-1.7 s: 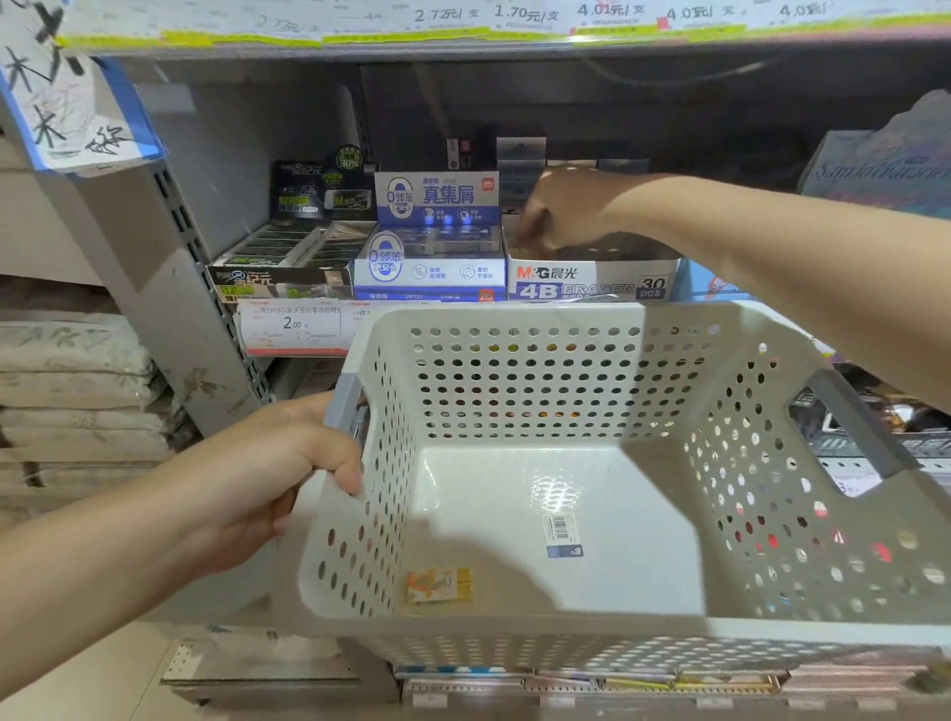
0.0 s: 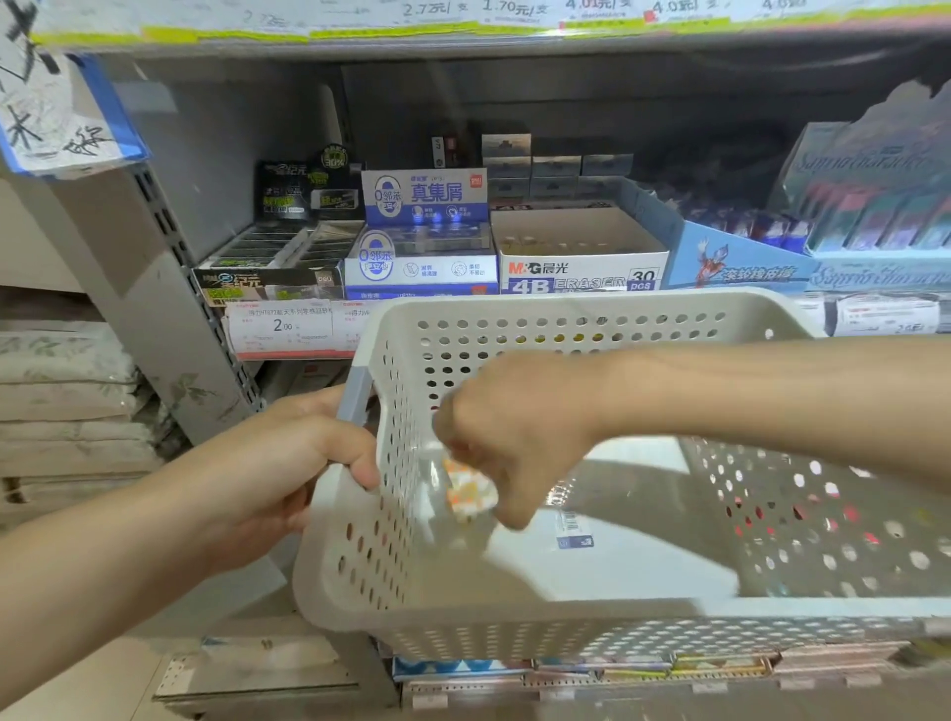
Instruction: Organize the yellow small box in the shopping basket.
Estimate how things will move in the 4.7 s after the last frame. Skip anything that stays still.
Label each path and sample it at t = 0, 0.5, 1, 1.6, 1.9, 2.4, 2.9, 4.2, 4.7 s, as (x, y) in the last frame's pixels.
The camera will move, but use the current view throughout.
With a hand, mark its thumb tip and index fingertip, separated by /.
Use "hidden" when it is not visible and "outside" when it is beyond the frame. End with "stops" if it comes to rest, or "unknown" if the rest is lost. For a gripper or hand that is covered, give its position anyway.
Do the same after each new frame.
white perforated shopping basket: (609, 476) (605, 470) (612, 470) (615, 471) (611, 472) (603, 472) (512, 512) outside outside
small yellow box: (470, 488) (573, 219) (571, 229) hidden hidden hidden hidden hidden hidden
left hand: (365, 501)/(432, 429) (367, 506)/(437, 435) (366, 508)/(436, 437) (374, 505)/(444, 435) (373, 505)/(446, 441) (355, 513)/(425, 435) (259, 545)/(342, 464) outside outside
right hand: (500, 503)/(495, 455) (573, 257)/(583, 209) (580, 245)/(564, 215) (565, 245)/(559, 240) (584, 234)/(553, 242) (571, 231)/(549, 244) (579, 234)/(562, 215) outside outside

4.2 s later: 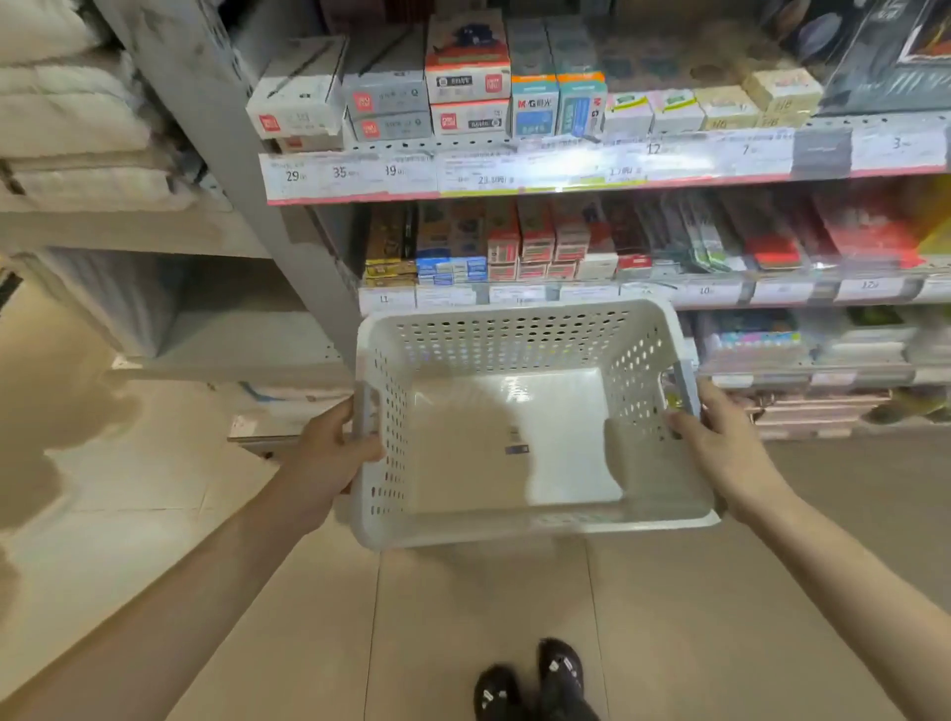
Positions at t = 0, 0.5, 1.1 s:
white perforated shopping basket: (523, 424) (505, 495) (503, 506)
left hand: (379, 449)/(394, 403) (424, 511)/(429, 483) (449, 515)/(449, 496)
right hand: (668, 411)/(655, 391) (587, 481)/(585, 474) (559, 502)/(561, 504)

